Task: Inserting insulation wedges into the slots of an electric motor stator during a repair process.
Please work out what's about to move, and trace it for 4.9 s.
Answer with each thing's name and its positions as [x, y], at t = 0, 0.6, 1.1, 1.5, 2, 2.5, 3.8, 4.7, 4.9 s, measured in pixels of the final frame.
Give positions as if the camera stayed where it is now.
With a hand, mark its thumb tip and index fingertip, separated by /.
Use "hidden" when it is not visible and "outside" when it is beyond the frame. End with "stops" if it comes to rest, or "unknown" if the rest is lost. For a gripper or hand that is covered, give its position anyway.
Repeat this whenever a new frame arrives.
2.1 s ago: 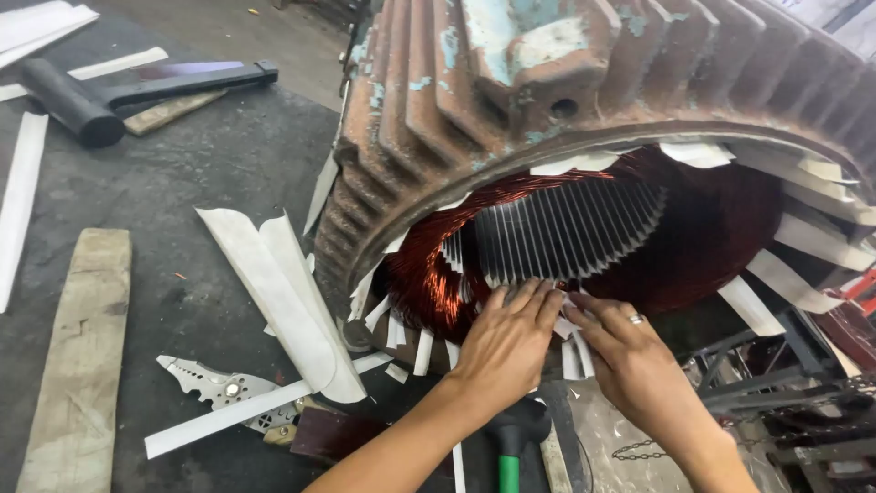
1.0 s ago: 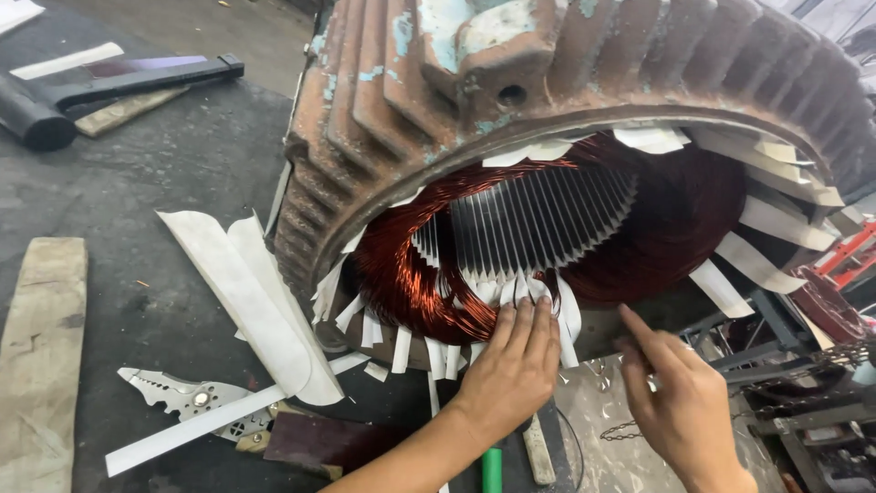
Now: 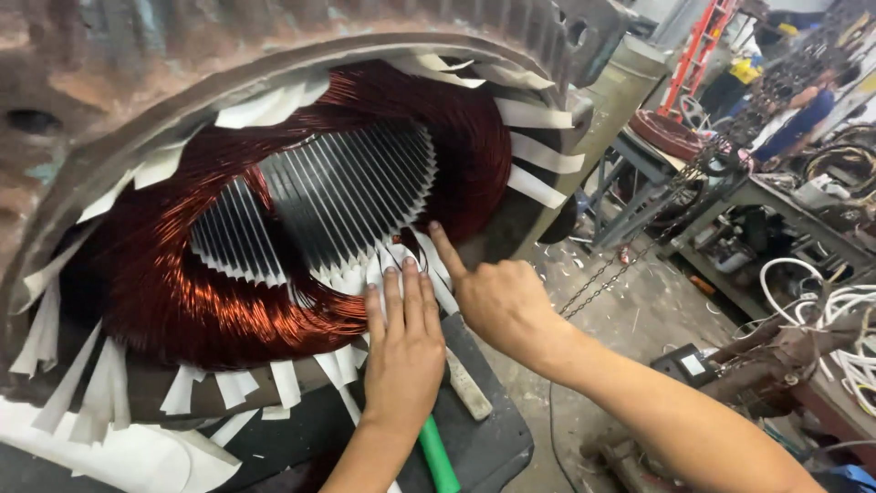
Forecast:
loose copper wire coil: [342, 308] [356, 301] [366, 305] [376, 300] [325, 304] [356, 284] stops
left hand: [428, 323]/[424, 274] [437, 322]/[425, 270] [464, 336]/[444, 286] [460, 339]/[444, 296] [424, 324]/[435, 311] [421, 293]/[397, 250] [437, 297]/[409, 251] stops
right hand: [466, 283]/[440, 222] [516, 202]/[450, 183] [432, 294]/[404, 282] [437, 309]/[399, 288] [508, 324]/[491, 312] [500, 318]/[492, 308] [493, 339]/[483, 330] [460, 351]/[452, 345] [458, 351]/[450, 352]

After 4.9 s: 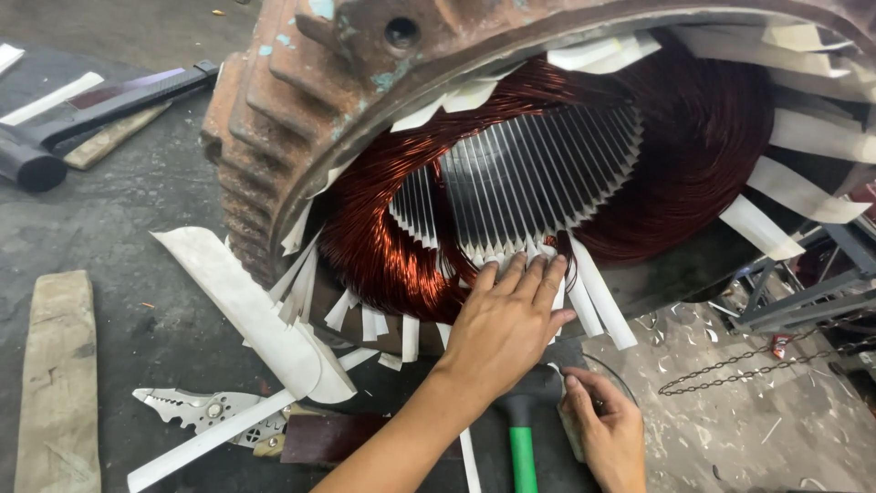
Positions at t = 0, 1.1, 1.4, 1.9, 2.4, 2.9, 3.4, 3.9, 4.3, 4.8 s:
left hand: [575, 315]/[560, 257] [555, 307]/[554, 263] [532, 317]/[563, 270] [563, 304]/[566, 271] [543, 300]/[565, 270] [545, 306]/[566, 271] [547, 299]/[566, 270] stops

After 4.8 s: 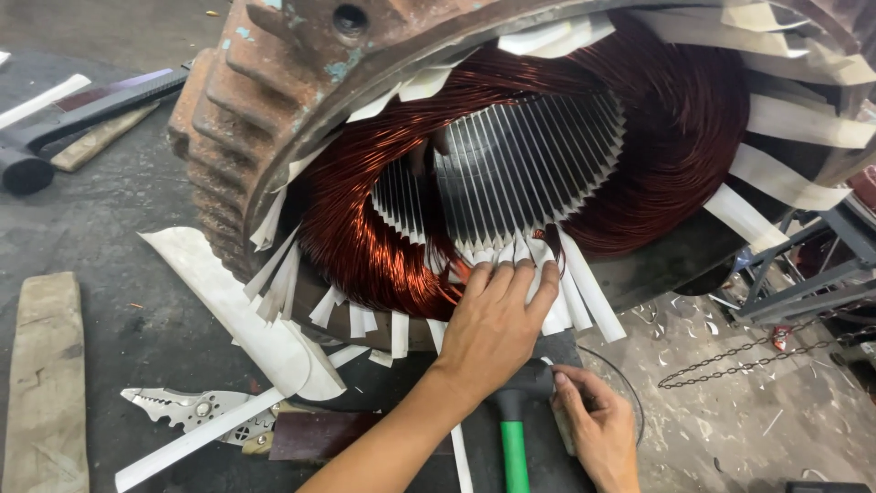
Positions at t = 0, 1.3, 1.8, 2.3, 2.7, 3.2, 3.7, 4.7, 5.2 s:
wide curved white insulation sheet: [227, 310] [227, 310] [227, 310] [227, 310] [203, 341] outside outside outside outside
wide curved white insulation sheet: [307, 353] [307, 353] [307, 353] [307, 353] [280, 367] [431, 464] [453, 478] [516, 430] [467, 405]
dark maroon flat board: [339, 435] [339, 435] [380, 454] [345, 473] [376, 492] stops
loose copper wire coil: [493, 277] [523, 294] stops
left hand: [529, 293]/[551, 264] [416, 387]/[420, 363] outside/[336, 483] [222, 435]/[258, 378] [240, 420]/[254, 410] outside outside [267, 449]/[272, 433] [263, 455]/[264, 430]
right hand: [560, 378]/[548, 376] [595, 436]/[587, 420] outside/[454, 467] [399, 459]/[383, 438] [367, 401]/[362, 384] outside outside [505, 451]/[505, 391] [458, 414]/[462, 359]

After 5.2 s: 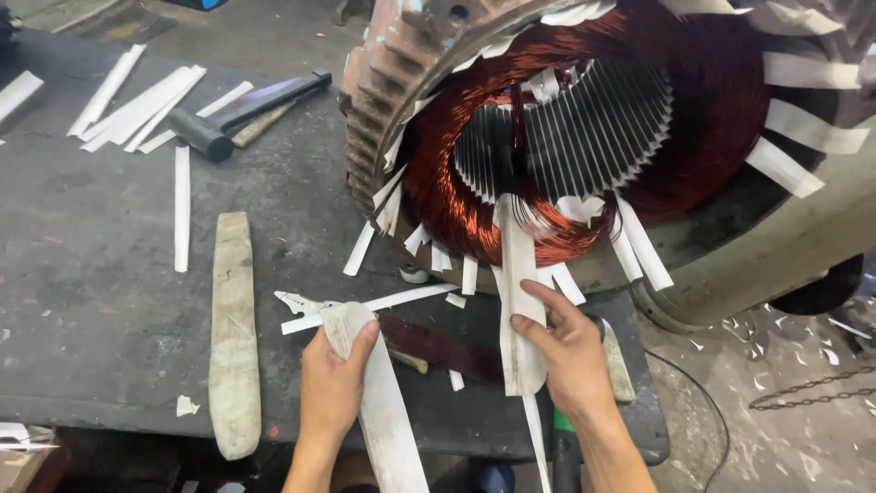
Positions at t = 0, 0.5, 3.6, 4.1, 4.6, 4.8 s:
wide curved white insulation sheet: [379, 404] [384, 410] hidden [396, 480] [461, 426] [493, 398]
wide curved white insulation sheet: [519, 294] [514, 228] [519, 133] [519, 132] [514, 134] [512, 132]
right hand: [513, 318]/[520, 283] [507, 239]/[510, 224] [499, 171]/[505, 172] [498, 168]/[507, 172] [491, 179]/[504, 171] [495, 169]/[507, 165]

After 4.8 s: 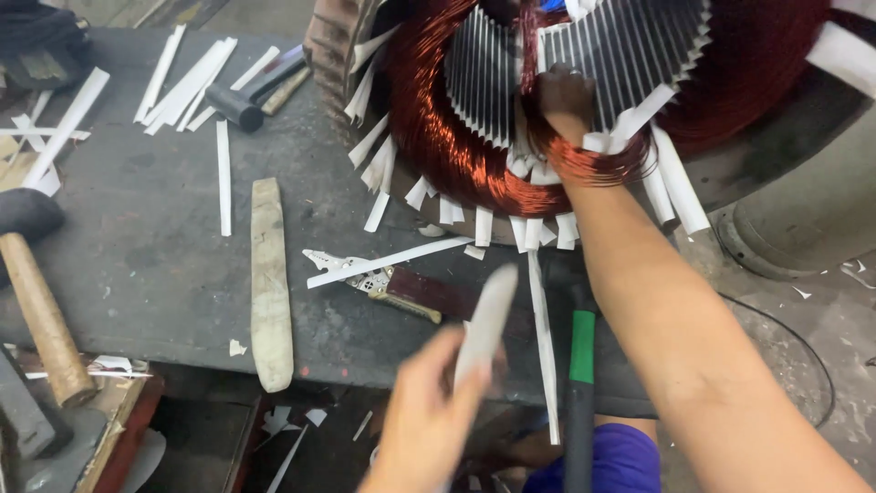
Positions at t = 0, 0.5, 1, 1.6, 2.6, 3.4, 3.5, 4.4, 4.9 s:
wide curved white insulation sheet: [483, 336] [459, 239] [467, 230] [478, 230] [469, 253] [490, 185] [487, 181] [493, 154] hidden
loose copper wire coil: [600, 164] [587, 167] [578, 167] [577, 171] [580, 171] [582, 170] [571, 172] [576, 177] [581, 172]
left hand: [489, 367]/[495, 351] [486, 177]/[480, 160] [483, 157]/[487, 151] [479, 166]/[485, 156] [483, 139]/[499, 135] [508, 70]/[513, 77] [512, 63]/[510, 70] [512, 17]/[500, 32] [509, 21]/[508, 34]
right hand: [523, 101]/[538, 95] [517, 99]/[531, 90] [518, 91]/[529, 85] [512, 94]/[522, 91] [516, 86]/[525, 89] stops

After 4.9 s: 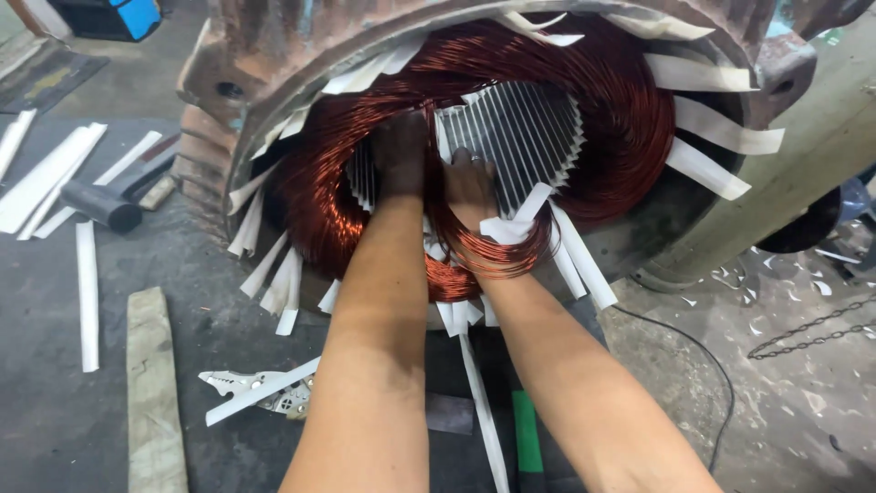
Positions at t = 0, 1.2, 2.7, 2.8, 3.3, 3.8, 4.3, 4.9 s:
wide curved white insulation sheet: hidden [404, 172] [404, 172] [404, 172] [404, 172] [395, 161] [406, 148] [419, 139]
wide curved white insulation sheet: [443, 140] [436, 161] [436, 161] [436, 161] [436, 161] hidden hidden hidden
loose copper wire coil: [500, 255] [500, 261] [487, 281] [486, 258] [479, 253] [481, 256] [486, 256] [495, 251]
left hand: [408, 108]/[409, 119] [456, 287]/[486, 238] [533, 351]/[541, 337] [473, 345]/[479, 318] [446, 261]/[468, 237] [426, 279]/[418, 220] [454, 241]/[441, 200] [431, 217]/[427, 208]
right hand: [420, 182]/[435, 174] [420, 240]/[432, 235] [456, 291]/[455, 219] [469, 302]/[466, 228] [473, 261]/[489, 259] [489, 303]/[479, 249] [508, 294]/[495, 249] [519, 295]/[503, 256]

